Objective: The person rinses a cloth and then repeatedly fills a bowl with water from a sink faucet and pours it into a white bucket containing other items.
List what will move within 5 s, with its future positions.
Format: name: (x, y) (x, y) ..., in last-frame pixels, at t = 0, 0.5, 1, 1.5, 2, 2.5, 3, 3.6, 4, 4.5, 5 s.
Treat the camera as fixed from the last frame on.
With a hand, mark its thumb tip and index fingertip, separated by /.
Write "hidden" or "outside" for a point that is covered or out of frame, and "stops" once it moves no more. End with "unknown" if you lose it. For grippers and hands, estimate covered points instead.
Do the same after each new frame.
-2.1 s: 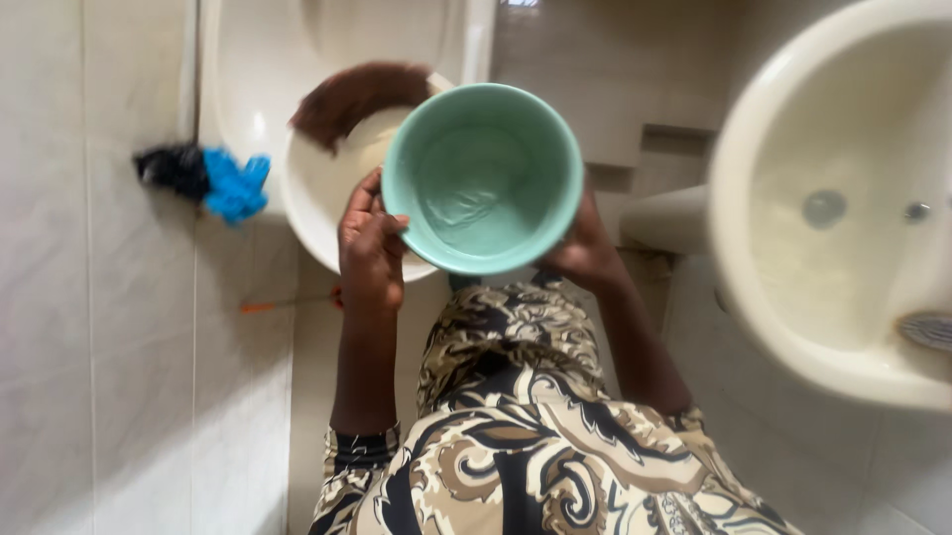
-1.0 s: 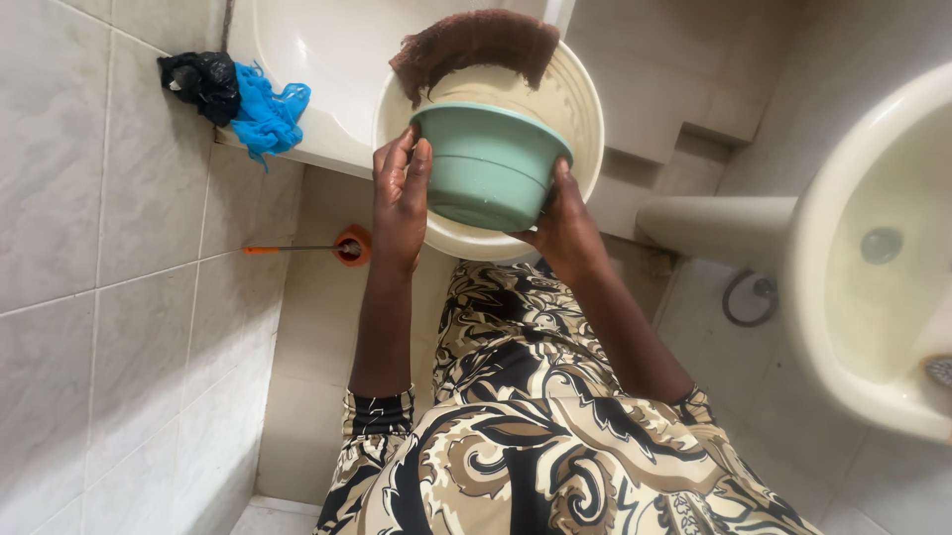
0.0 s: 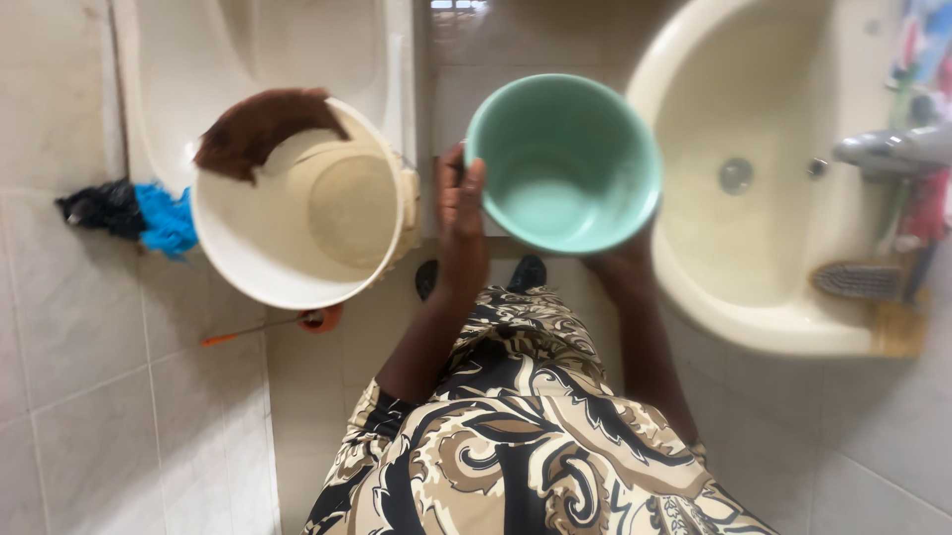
mint green plastic bowl: (562, 165) (782, 237) (768, 256) (763, 208) (654, 202) (341, 245) (315, 260) (326, 230) (329, 220) (401, 196) (563, 177)
left hand: (473, 169)/(478, 146) (720, 208)/(717, 203) (723, 228)/(721, 241) (728, 222)/(728, 177) (602, 248)/(584, 181) (236, 294)/(255, 254) (164, 296)/(218, 251) (196, 275)/(227, 229) (208, 253)/(237, 223) (281, 229)/(314, 189) (473, 193)/(483, 153)
right hand: (572, 241)/(625, 165) (787, 281)/(896, 245) (808, 260)/(874, 234) (763, 285)/(829, 240) (656, 293)/(799, 211) (399, 299)/(413, 199) (378, 258)/(377, 245) (401, 227)/(392, 235) (383, 274)/(401, 204) (448, 261)/(474, 205) (611, 250)/(652, 197)

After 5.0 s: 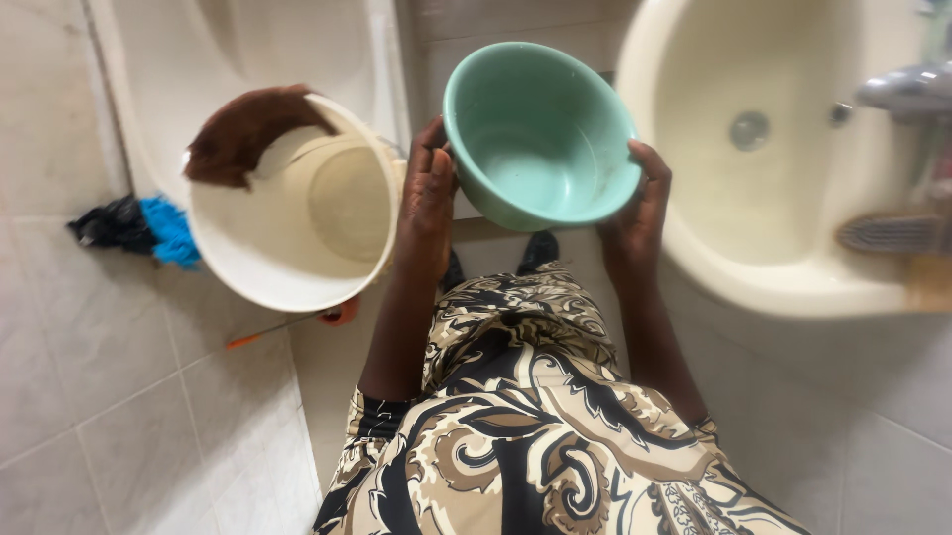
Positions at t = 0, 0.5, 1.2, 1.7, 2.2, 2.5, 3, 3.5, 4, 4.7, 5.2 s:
mint green plastic bowl: (540, 137) (722, 173) (793, 82) (793, 82) (793, 82) (793, 82) (793, 82) (793, 82) (793, 82) (848, 84) (784, 215)
white plastic bucket: (297, 201) (297, 201) (297, 201) (297, 201) (330, 171) (335, 165) (310, 160) (328, 197) stops
left hand: (439, 158)/(451, 118) (675, 165)/(660, 140) (626, 208)/(624, 166) (339, 223)/(298, 197) (258, 238)/(238, 226) (253, 225)/(228, 212) (245, 232)/(195, 218) (328, 216)/(303, 188) (655, 199)/(658, 162) (796, 170)/(797, 138) (752, 153)/(733, 153)
right hand: (593, 207)/(633, 147) (787, 221)/(832, 189) (743, 239)/(802, 211) (414, 180)/(425, 139) (419, 146)/(405, 116) (421, 140)/(410, 112) (411, 165)/(423, 124) (451, 191)/(455, 153) (686, 209)/(705, 172) (826, 171)/(854, 141) (883, 223)/(886, 229)

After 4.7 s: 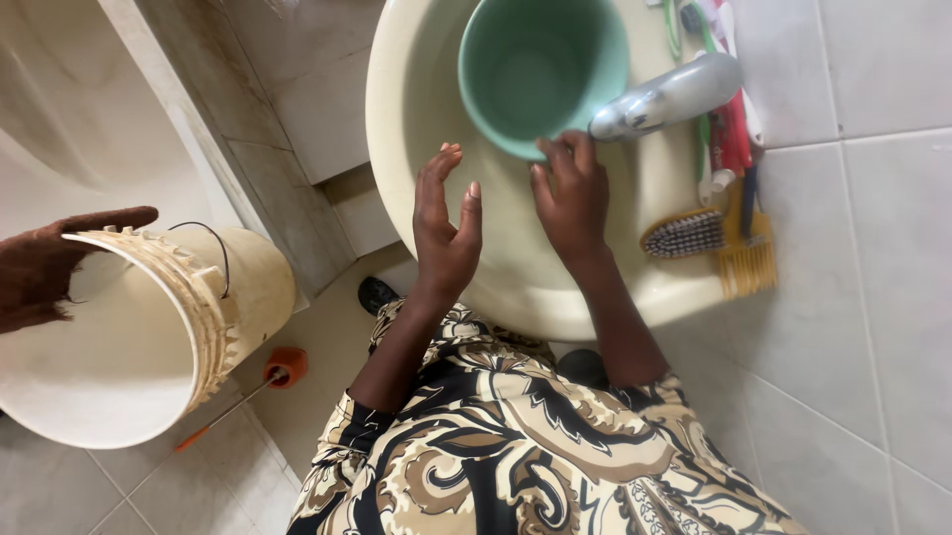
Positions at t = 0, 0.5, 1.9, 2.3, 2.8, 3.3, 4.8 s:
mint green plastic bowl: (543, 74) (532, 217) (167, 294) (114, 358) (100, 326) (123, 333) (522, 193)
left hand: (475, 188)/(462, 157) (440, 178)/(462, 168) outside/(24, 329) outside outside outside/(31, 350) (452, 192)/(458, 168)
right hand: (536, 170)/(543, 137) (578, 218)/(598, 217) (186, 354)/(193, 238) (106, 345)/(135, 315) (119, 313)/(151, 326) (161, 381)/(159, 334) (562, 235)/(595, 192)

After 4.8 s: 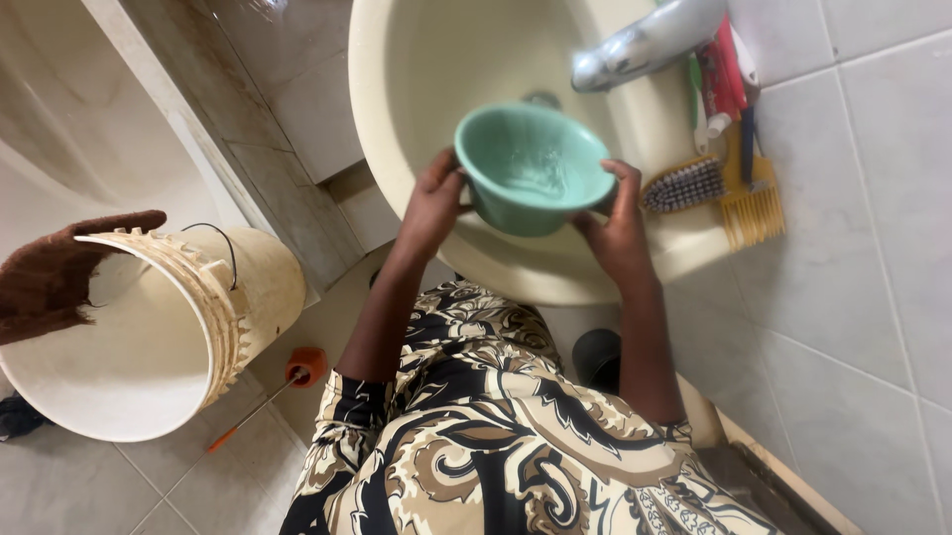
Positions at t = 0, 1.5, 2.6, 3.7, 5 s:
mint green plastic bowl: (533, 168) (119, 373) (239, 264) (557, 183) (141, 365)
left hand: (462, 167)/(467, 143) (35, 401)/(74, 374) (120, 312)/(169, 252) (481, 144)/(506, 153) (42, 444)/(100, 373)
right hand: (574, 207)/(608, 163) (138, 344)/(156, 299) (315, 341)/(320, 240) (576, 240)/(600, 219) (213, 368)/(206, 318)

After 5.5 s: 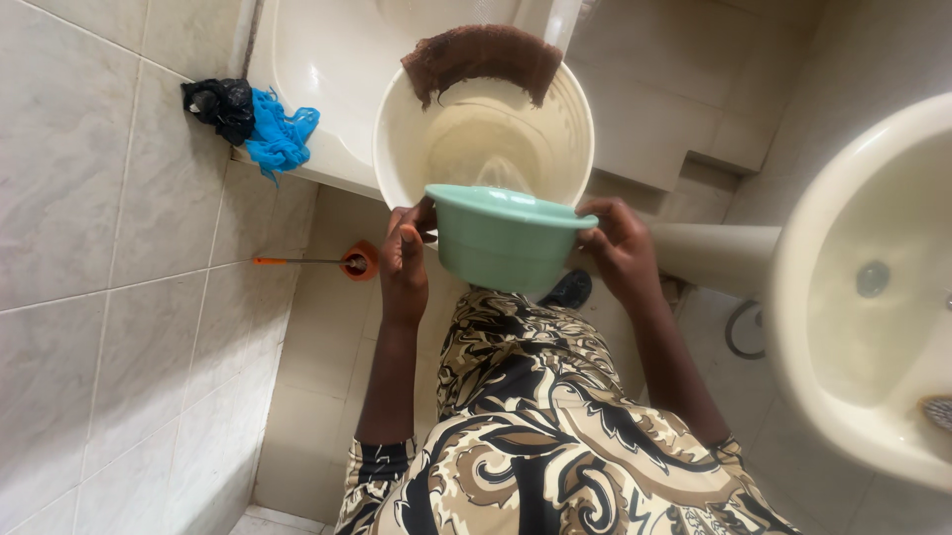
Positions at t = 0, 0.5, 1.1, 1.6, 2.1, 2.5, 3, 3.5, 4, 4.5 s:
mint green plastic bowl: (507, 238) (521, 196) (706, 227) (929, 319) (878, 301) (924, 298) (744, 266) (496, 250) (491, 199) (586, 216)
left hand: (404, 229)/(435, 191) (422, 195)/(442, 164) (618, 231)/(633, 196) (910, 312)/(904, 270) (880, 256)/(829, 250) (868, 231)/(858, 243) (625, 246)/(650, 208) (353, 238)/(413, 223) (357, 215)/(412, 196) (473, 195)/(512, 185)
right hand: (582, 232)/(580, 216) (605, 203)/(577, 210) (726, 300)/(750, 241) outside/(929, 344) (914, 348)/(884, 333) (894, 362)/(951, 350) (759, 328)/(831, 286) (586, 249)/(566, 218) (583, 206)/(546, 224) (645, 277)/(670, 210)

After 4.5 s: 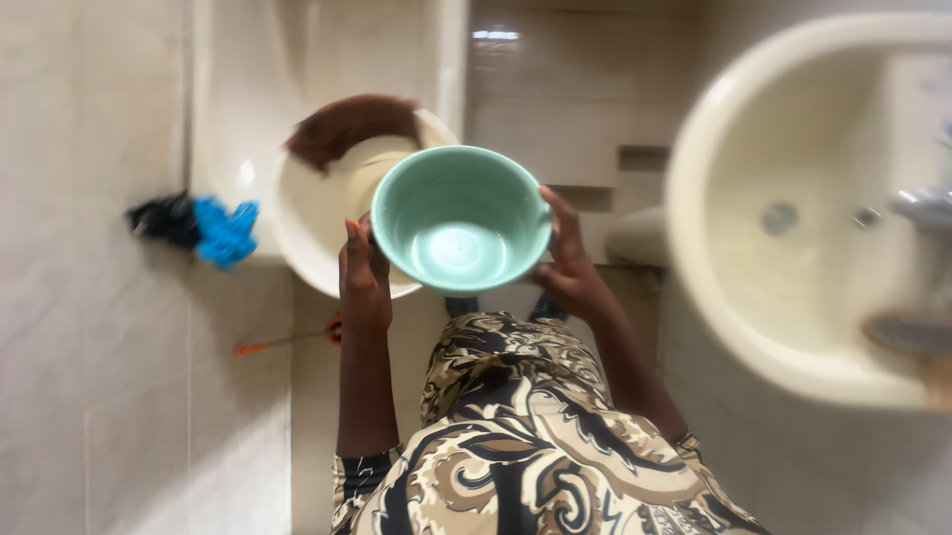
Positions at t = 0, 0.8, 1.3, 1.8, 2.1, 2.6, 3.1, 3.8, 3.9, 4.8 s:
mint green plastic bowl: (461, 218) (811, 262) (804, 255) (786, 225) (597, 227) (396, 272) (402, 221) (595, 223) (663, 219) (809, 241)
left hand: (341, 224)/(392, 206) (797, 220)/(781, 205) (773, 190)/(756, 205) (672, 184)/(698, 189) (468, 220)/(511, 203) (274, 295)/(323, 259) (278, 262)/(325, 229) (496, 221)/(518, 196) (578, 216)/(584, 186) (791, 199)/(764, 193)
right hand: (530, 262)/(542, 194) (852, 297)/(813, 290) (812, 295)/(818, 289) (775, 299)/(839, 276) (634, 289)/(670, 253) (464, 260)/(460, 242) (479, 214)/(472, 223) (656, 276)/(650, 237) (707, 292)/(716, 240) (849, 289)/(823, 283)

